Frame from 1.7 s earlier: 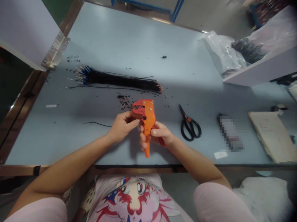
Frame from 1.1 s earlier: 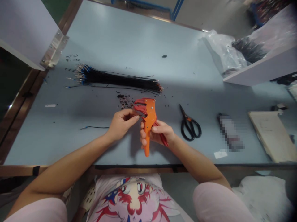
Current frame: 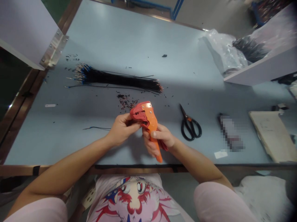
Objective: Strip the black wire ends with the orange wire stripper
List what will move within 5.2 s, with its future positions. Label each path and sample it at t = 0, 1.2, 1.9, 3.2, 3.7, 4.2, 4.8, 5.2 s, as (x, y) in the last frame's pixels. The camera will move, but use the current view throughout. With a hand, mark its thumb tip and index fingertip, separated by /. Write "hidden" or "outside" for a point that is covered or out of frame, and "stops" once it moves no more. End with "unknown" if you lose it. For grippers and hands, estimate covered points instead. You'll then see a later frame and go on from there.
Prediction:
orange wire stripper: (151, 123) (147, 119) (162, 107) (151, 116) (151, 115) (150, 118) stops
single black wire: (109, 128) (107, 132) (99, 130) (98, 117) (98, 117) (98, 118) stops
left hand: (142, 124)/(145, 119) (147, 128)/(144, 121) (128, 108)/(128, 109) (126, 107)/(128, 108) (128, 109)/(129, 111) stops
right hand: (150, 132)/(149, 136) (147, 140)/(142, 119) (160, 115)/(148, 115) (151, 130)/(141, 122) (152, 122)/(141, 121) (149, 125)/(141, 126) (148, 126)/(142, 127) (149, 126)/(145, 132)

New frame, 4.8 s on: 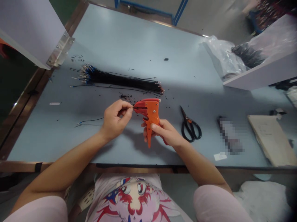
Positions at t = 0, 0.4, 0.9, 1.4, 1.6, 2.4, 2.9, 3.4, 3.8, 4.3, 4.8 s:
orange wire stripper: (152, 118) (153, 118) (153, 118) (160, 111) (156, 114) (148, 118) (144, 123) (82, 156) (132, 110) (158, 113) (153, 116)
single black wire: (103, 118) (103, 118) (103, 116) (95, 115) (100, 115) (99, 117) (88, 117) (96, 116) (101, 115) (106, 114) (107, 111)
left hand: (131, 109)/(132, 110) (131, 110)/(132, 112) (131, 111)/(133, 113) (124, 104)/(125, 103) (129, 108)/(130, 107) (127, 105)/(127, 105) (114, 92)/(114, 95) unknown
right hand: (150, 125)/(144, 127) (151, 125)/(146, 131) (151, 123)/(150, 133) (159, 116)/(152, 120) (153, 124)/(147, 125) (149, 122)/(144, 126) (148, 137)/(140, 134) (82, 180)/(76, 172) (122, 122)/(122, 113) (155, 123)/(147, 118) (154, 125)/(146, 122)

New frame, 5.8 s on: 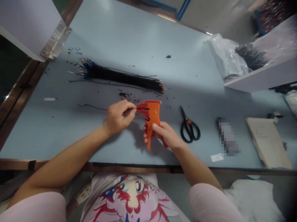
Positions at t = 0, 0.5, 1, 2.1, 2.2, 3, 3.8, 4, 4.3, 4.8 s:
orange wire stripper: (153, 119) (155, 120) (157, 118) (158, 119) (157, 119) (156, 121) (158, 119) (167, 112) (162, 113) (158, 115)
right hand: (152, 124)/(145, 130) (149, 128)/(147, 134) (152, 123)/(152, 133) (154, 130)/(148, 130) (153, 131)/(147, 131) (151, 130)/(148, 134) (153, 126)/(154, 135) (163, 117)/(157, 122) (159, 120)/(153, 120) (155, 122)/(150, 121)

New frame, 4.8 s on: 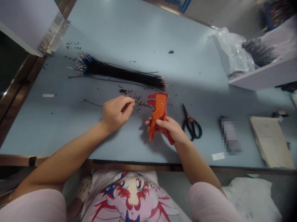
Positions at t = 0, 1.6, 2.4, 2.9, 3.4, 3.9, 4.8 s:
orange wire stripper: (159, 113) (143, 131) (157, 117) (173, 103) (188, 100) (150, 104) (148, 112)
single black wire: (102, 105) (96, 110) (104, 111) (109, 109) (120, 103) (81, 105) (95, 97)
left hand: (133, 104)/(134, 103) (129, 101)/(131, 100) (131, 101)/(129, 103) (137, 109)/(136, 110) (143, 111)/(143, 111) (110, 87)/(111, 86) (126, 101)/(128, 100)
right hand: (156, 120)/(151, 119) (142, 133)/(139, 131) (159, 122)/(149, 114) (173, 107)/(169, 101) (188, 101)/(188, 98) (150, 106)/(148, 102) (145, 121)/(140, 114)

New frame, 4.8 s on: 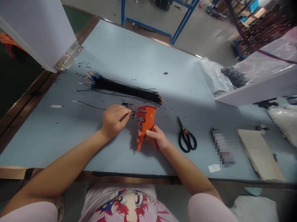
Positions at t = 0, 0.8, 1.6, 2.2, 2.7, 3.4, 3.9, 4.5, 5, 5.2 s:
orange wire stripper: (148, 123) (148, 127) (149, 127) (150, 128) (150, 127) (152, 125) (151, 122) (147, 128) (155, 127) (144, 131)
single black wire: (103, 109) (105, 114) (105, 116) (105, 117) (106, 116) (107, 117) (102, 114) (98, 113) (98, 115) (97, 116)
left hand: (130, 113)/(131, 112) (130, 116)/(132, 115) (131, 118)/(134, 117) (132, 118)/(134, 117) (132, 118)/(134, 117) (132, 117)/(134, 119) (129, 114)/(130, 114) (123, 107)/(124, 107) (123, 104)/(123, 105) (122, 104)/(122, 105)
right hand: (146, 132)/(141, 125) (147, 136)/(140, 133) (145, 135)/(141, 136) (146, 136)/(143, 136) (146, 136)/(142, 136) (146, 135)/(150, 141) (149, 132)/(145, 129) (152, 133)/(150, 125) (157, 132)/(145, 133) (144, 136)/(138, 137)

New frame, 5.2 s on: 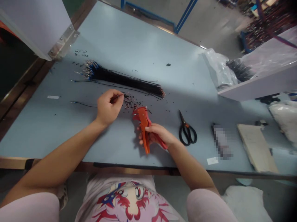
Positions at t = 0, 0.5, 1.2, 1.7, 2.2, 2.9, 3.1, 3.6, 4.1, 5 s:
orange wire stripper: (145, 125) (158, 121) (158, 116) (166, 118) (158, 116) (157, 114) (152, 111) (152, 110) (156, 102) (149, 118)
single black wire: (97, 107) (101, 109) (108, 105) (103, 112) (103, 108) (101, 111) (101, 110) (100, 109) (98, 106) (104, 108)
left hand: (123, 96)/(123, 97) (130, 102)/(126, 104) (135, 114)/(137, 113) (142, 128)/(146, 129) (132, 108)/(136, 105) (131, 104)/(132, 105) (130, 104)/(132, 104) (129, 103)/(131, 103) (127, 101)/(129, 101) (132, 108)/(134, 108)
right hand: (145, 129)/(140, 130) (163, 131)/(150, 126) (152, 127)/(149, 119) (149, 127)/(151, 124) (155, 124)/(148, 119) (152, 125)/(153, 115) (157, 128)/(151, 112) (157, 121)/(148, 114) (157, 117)/(150, 105) (151, 125)/(143, 123)

